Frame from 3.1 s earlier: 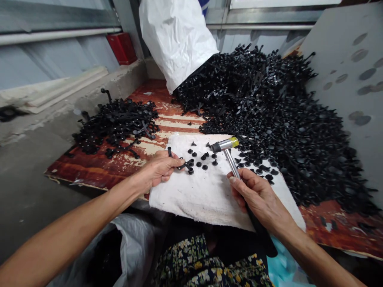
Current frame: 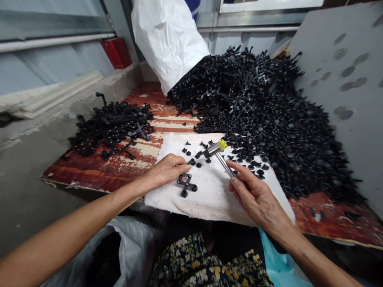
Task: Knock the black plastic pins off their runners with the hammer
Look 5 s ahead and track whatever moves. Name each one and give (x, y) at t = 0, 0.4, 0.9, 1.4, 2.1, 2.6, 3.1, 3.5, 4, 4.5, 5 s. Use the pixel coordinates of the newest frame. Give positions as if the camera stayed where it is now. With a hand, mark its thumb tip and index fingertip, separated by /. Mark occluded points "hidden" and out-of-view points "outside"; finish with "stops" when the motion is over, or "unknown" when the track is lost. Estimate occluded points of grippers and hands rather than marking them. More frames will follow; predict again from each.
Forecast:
hammer with yellow-tipped head: (229, 171) (228, 171) (221, 169) (207, 162) (218, 170) (218, 177) (232, 176) (232, 177) (232, 176) (223, 165) (231, 161)
black plastic runner: (186, 181) (187, 180) (184, 179) (183, 179) (194, 184) (196, 185) (196, 176) stops
left hand: (190, 167)/(183, 177) (190, 165)/(183, 175) (189, 166)/(180, 172) (189, 166)/(179, 173) (199, 177)/(193, 176) (195, 172)/(188, 184) (197, 166)/(188, 177) (198, 166)/(188, 177) (199, 167)/(189, 176) (197, 168)/(186, 174) (195, 168)/(185, 175)
right hand: (232, 179)/(224, 163) (232, 179)/(224, 163) (229, 179)/(215, 161) (227, 177)/(209, 157) (208, 176)/(212, 180) (209, 181)/(213, 190) (224, 180)/(229, 192) (225, 179)/(229, 192) (225, 179)/(228, 193) (236, 182)/(219, 160) (238, 182)/(221, 156)

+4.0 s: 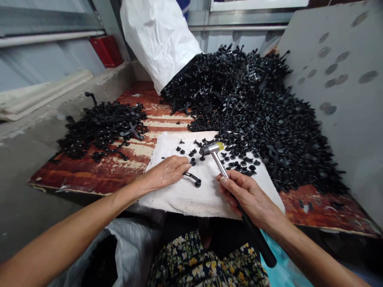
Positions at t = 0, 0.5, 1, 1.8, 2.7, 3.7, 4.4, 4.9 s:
hammer with yellow-tipped head: (224, 173) (215, 162) (223, 158) (212, 171) (223, 168) (229, 176) (212, 177) (200, 168)
black plastic runner: hidden hidden hidden hidden (290, 111) (195, 189) (197, 191) (187, 193)
left hand: (193, 165)/(182, 175) (191, 166)/(179, 173) (189, 167)/(179, 174) (165, 87)/(159, 86) (286, 127)/(291, 127) (208, 227)/(210, 236) (194, 194)/(194, 203) (191, 184)/(194, 195)
right hand: (217, 176)/(221, 189) (228, 179)/(211, 157) (230, 179)/(213, 154) (233, 197)/(214, 168) (231, 186)/(221, 160) (218, 180)/(221, 183) (201, 182)/(204, 186) (193, 177)/(189, 171)

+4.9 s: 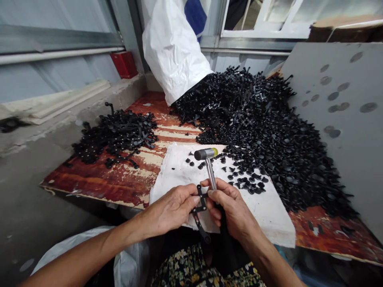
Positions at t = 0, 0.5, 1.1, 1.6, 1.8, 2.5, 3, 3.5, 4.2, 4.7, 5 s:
hammer with yellow-tipped head: (213, 183) (221, 180) (220, 181) (219, 180) (218, 180) (201, 159) (204, 155) (204, 170) (219, 178) (223, 176) (223, 176)
black plastic runner: (200, 207) (177, 167) (179, 167) (180, 168) (179, 168) (179, 167) (177, 168) (189, 190) (183, 165) stops
left hand: (205, 199)/(206, 210) (183, 157)/(173, 165) (187, 158)/(177, 164) (185, 158)/(179, 165) (185, 160)/(178, 165) (182, 160)/(177, 165) (181, 160)/(175, 166) (196, 182)/(190, 182) (185, 159)/(179, 162) stops
right hand: (207, 192)/(201, 185) (213, 181)/(211, 177) (213, 183)/(209, 179) (211, 183)/(208, 180) (212, 184)/(208, 180) (216, 175)/(199, 154) (216, 173)/(201, 154) (198, 172)/(202, 176) (213, 180)/(215, 185) (217, 179)/(216, 182) (217, 180)/(217, 183)

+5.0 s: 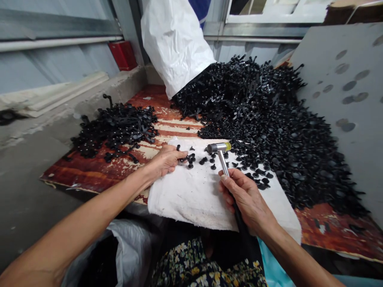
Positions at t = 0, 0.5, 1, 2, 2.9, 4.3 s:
hammer with yellow-tipped head: (226, 171) (225, 172) (218, 158) (209, 159) (212, 158) (242, 181)
black plastic runner: (185, 159) (185, 159) (185, 158) (184, 159) (184, 160) (195, 172)
left hand: (187, 152)/(180, 155) (188, 152)/(183, 154) (189, 153)/(184, 154) (188, 154)/(185, 154) (188, 155)/(185, 156) (200, 161)/(193, 169)
right hand: (219, 175)/(219, 178) (219, 175)/(217, 178) (225, 173)/(211, 151) (224, 175)/(209, 154) (224, 175)/(209, 156) (241, 183)/(237, 169)

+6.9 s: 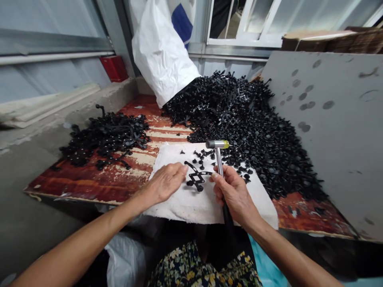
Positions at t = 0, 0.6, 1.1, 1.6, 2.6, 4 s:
black plastic runner: (197, 175) (191, 167) stops
left hand: (188, 165)/(183, 177) (193, 158)/(183, 165) (194, 159)/(183, 165) stops
right hand: (210, 173)/(212, 173) (219, 176)/(217, 178) (219, 175)/(218, 178) (219, 176)/(218, 178) (222, 173)/(211, 158) (219, 176)/(209, 160)

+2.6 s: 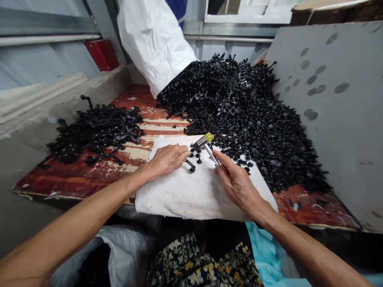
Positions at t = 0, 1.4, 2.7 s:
hammer with yellow-tipped head: (215, 160) (211, 162) (207, 151)

